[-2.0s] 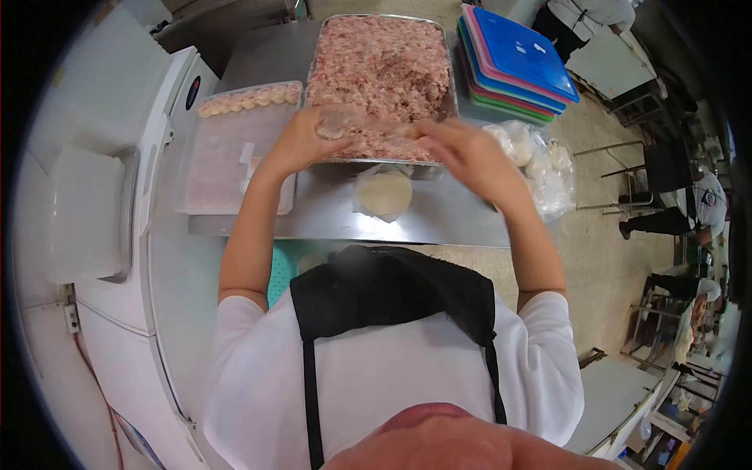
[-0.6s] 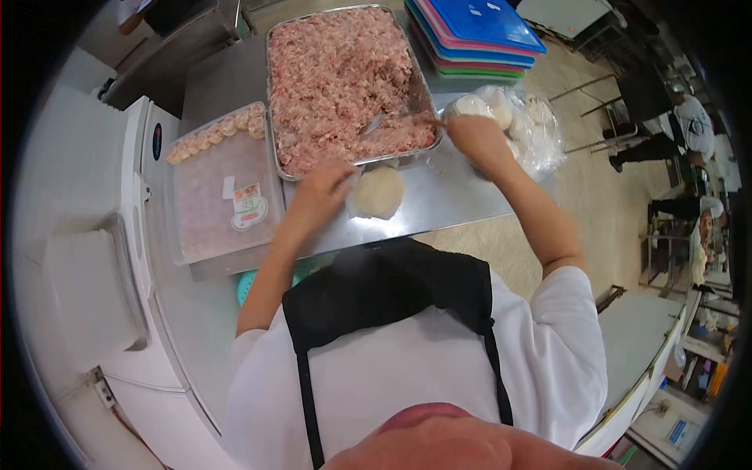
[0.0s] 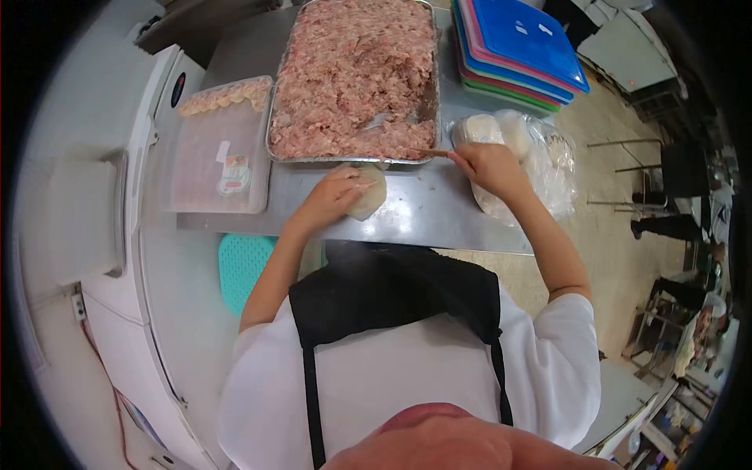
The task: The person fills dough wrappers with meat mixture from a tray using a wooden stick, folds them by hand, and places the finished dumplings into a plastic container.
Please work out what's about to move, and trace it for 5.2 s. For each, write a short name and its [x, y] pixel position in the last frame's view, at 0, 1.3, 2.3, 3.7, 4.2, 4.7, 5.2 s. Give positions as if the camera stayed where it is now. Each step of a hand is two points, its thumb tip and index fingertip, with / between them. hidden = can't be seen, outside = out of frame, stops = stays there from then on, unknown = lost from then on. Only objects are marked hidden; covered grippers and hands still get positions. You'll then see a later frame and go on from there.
wooden spreading stick: [421, 152] [371, 150] [382, 84] [363, 172] [385, 80] [353, 132] [412, 120]
round dumpling wrapper: [368, 192] [343, 172] [319, 98] [281, 79] [313, 121] [313, 129] [324, 118]
left hand: [362, 192]/[369, 185] [337, 160]/[345, 163] [302, 88]/[317, 81] [299, 87]/[288, 60] [331, 134]/[328, 94] [328, 136]/[327, 107] [344, 130]/[330, 88]
right hand: [454, 157]/[465, 160] [387, 158]/[399, 158] [397, 100]/[397, 96] [387, 177]/[387, 169] [399, 142]/[405, 131] [389, 141]/[387, 136] [446, 137]/[444, 130]

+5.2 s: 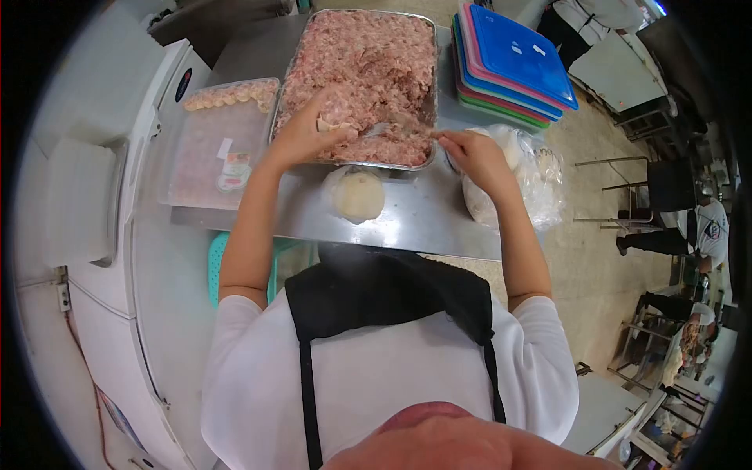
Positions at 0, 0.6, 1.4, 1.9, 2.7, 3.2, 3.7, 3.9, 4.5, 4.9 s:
wooden spreading stick: [414, 128] [381, 126] [269, 116] [290, 134] [388, 148] [415, 144] [422, 117] [394, 134] [384, 142] [368, 140]
round dumpling wrapper: [334, 119] [340, 122] [251, 115] [226, 115] [255, 102] hidden hidden hidden hidden hidden
round dumpling wrapper: hidden hidden hidden hidden [346, 195] [363, 197] [358, 177] [361, 186] [319, 138] [291, 98]
left hand: [351, 131]/[340, 91] [349, 134]/[342, 121] [258, 133]/[263, 105] [232, 131]/[232, 110] [260, 111]/[256, 76] [360, 210]/[366, 193] [347, 173]/[347, 168] [355, 185]/[354, 178] [307, 134]/[313, 132] [280, 83]/[292, 76]
right hand: [445, 144]/[442, 139] [418, 151]/[419, 146] [305, 142]/[311, 125] [306, 162]/[316, 149] [399, 181]/[402, 182] [438, 154]/[450, 164] [449, 127]/[458, 130] [414, 150]/[415, 149] [403, 146]/[405, 147] [389, 148]/[396, 155]

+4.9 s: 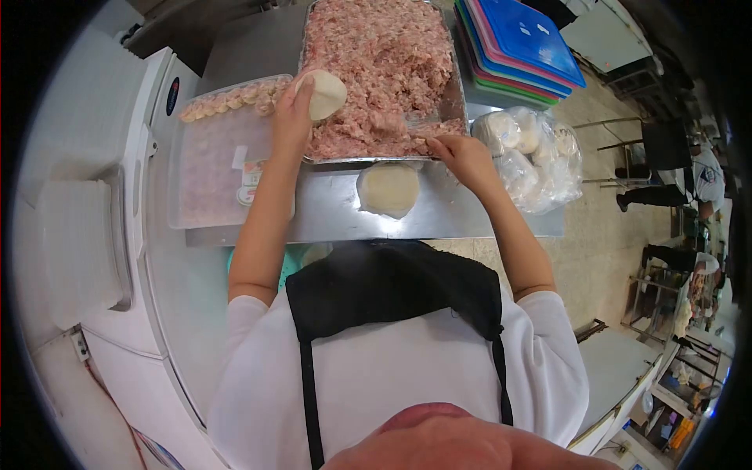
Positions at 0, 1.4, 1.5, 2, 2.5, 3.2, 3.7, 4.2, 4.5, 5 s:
wooden spreading stick: [409, 134] [463, 116] [445, 101] [413, 102] [424, 119] [341, 134] [465, 184] [467, 165] [482, 139] [499, 129]
round dumpling wrapper: [321, 95] [408, 96] [405, 96] [367, 101] [389, 114] [273, 125] [242, 115] [252, 110] hidden hidden
left hand: [308, 79]/[317, 70] [421, 99]/[412, 50] [424, 115]/[425, 74] [387, 109]/[371, 92] [408, 128]/[405, 97] [294, 141]/[285, 110] [246, 119]/[236, 92] [264, 116]/[254, 84] [423, 224]/[429, 215] [434, 117]/[441, 105]
right hand: [434, 142]/[438, 147] [490, 125]/[475, 122] [491, 129]/[479, 120] [454, 115]/[445, 105] [474, 135]/[463, 120] [392, 158]/[387, 140] [466, 218]/[459, 209] [476, 196]/[467, 190] [499, 178]/[488, 172] [519, 162]/[507, 157]

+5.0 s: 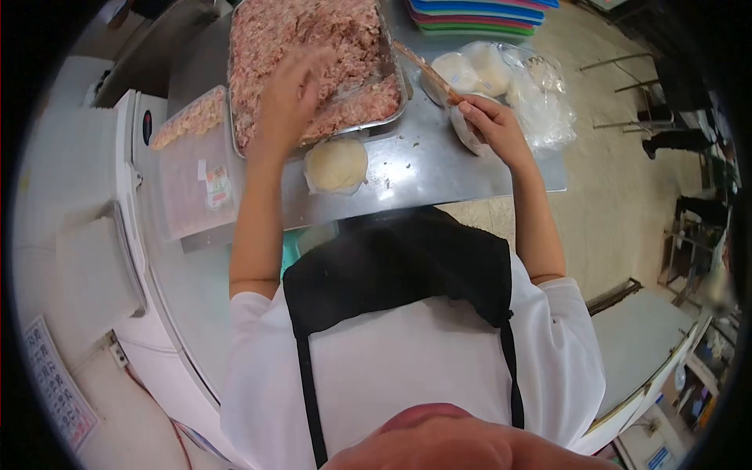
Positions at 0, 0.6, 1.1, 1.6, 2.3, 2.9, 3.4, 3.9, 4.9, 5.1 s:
wooden spreading stick: [428, 73] [362, 51] [295, 119] [278, 76] [272, 136] [283, 120] [291, 87] [290, 95] [325, 76] [321, 54]
round dumpling wrapper: [337, 163] [337, 163] [339, 163] [327, 169] [266, 180] [261, 176] [244, 131] [262, 101] [292, 91] [274, 81]
left hand: [324, 87]/[329, 71] [368, 190]/[379, 181] [340, 177]/[343, 162] [326, 182]/[325, 173] [254, 175]/[265, 167] [252, 174]/[259, 165] [221, 132]/[231, 119] [215, 95]/[251, 66] [307, 96]/[294, 74] [297, 75]/[279, 70]
right hand: [463, 106]/[451, 103] [382, 54]/[387, 52] [326, 105]/[330, 98] [305, 57]/[316, 55] [282, 133]/[301, 128] [290, 120]/[308, 111] [300, 92]/[304, 84] [337, 105]/[330, 92] [368, 72]/[362, 72] [365, 54]/[356, 45]

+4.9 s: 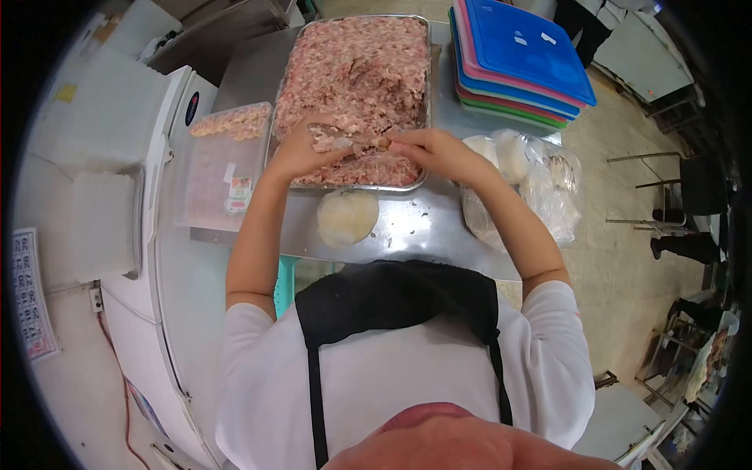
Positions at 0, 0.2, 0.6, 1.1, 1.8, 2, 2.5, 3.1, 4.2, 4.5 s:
wooden spreading stick: [358, 139] [361, 115] [395, 110] [366, 115] [349, 142] [335, 151] [279, 158] [347, 202] [299, 163] [292, 167]
round dumpling wrapper: [328, 139] [315, 124] [310, 130] [317, 125] [312, 144] [302, 143] [222, 154] [222, 138] hidden hidden
round dumpling wrapper: hidden hidden hidden hidden hidden hidden hidden [317, 223] [353, 215] [353, 215]
left hand: [340, 148]/[334, 123] [336, 126]/[322, 114] [330, 144]/[310, 106] [335, 136]/[331, 118] [331, 155]/[324, 133] [322, 161]/[317, 133] [235, 168]/[231, 143] [229, 145]/[213, 119] [349, 231]/[351, 211] [355, 231]/[354, 214]
right hand: [396, 147]/[392, 143] [400, 126]/[394, 114] [426, 119]/[422, 112] [409, 132]/[404, 117] [394, 155]/[392, 140] [375, 166]/[378, 151] [309, 180]/[316, 165] [358, 221]/[362, 212] [319, 164]/[323, 161] [313, 165]/[324, 164]

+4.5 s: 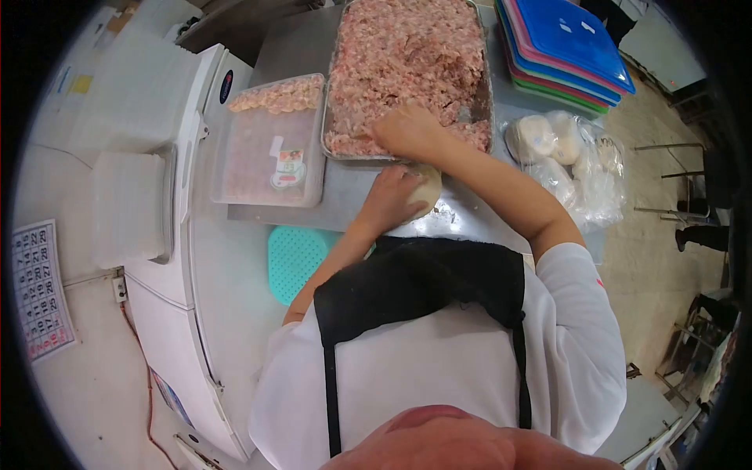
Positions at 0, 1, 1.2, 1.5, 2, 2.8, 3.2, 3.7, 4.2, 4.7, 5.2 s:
wooden spreading stick: [357, 135] [351, 146] [349, 148] [347, 151] [367, 136] [397, 104] [378, 104] [347, 99] [379, 137] [358, 149] [400, 128]
round dumpling wrapper: [419, 188] [373, 186] [360, 190] [364, 186] [335, 189] [312, 117] [343, 98] [330, 100] [267, 91] [273, 105] [357, 122]
left hand: [423, 204]/[421, 186] [358, 180]/[362, 176] [336, 188]/[336, 180] [350, 184]/[350, 175] [339, 180]/[344, 175] [296, 109]/[312, 99] [297, 82]/[339, 71] [288, 81]/[331, 73] [279, 99]/[266, 67] [300, 110]/[272, 64] [376, 140]/[371, 102]
right hand: [380, 134]/[390, 133] [364, 109]/[371, 109] [361, 135]/[366, 132] [368, 157]/[383, 158] [390, 135]/[402, 133] [399, 109]/[400, 117] [401, 124]/[406, 114] [395, 126]/[389, 107] [393, 144]/[396, 141] [393, 153]/[398, 152] [432, 142]/[427, 129]

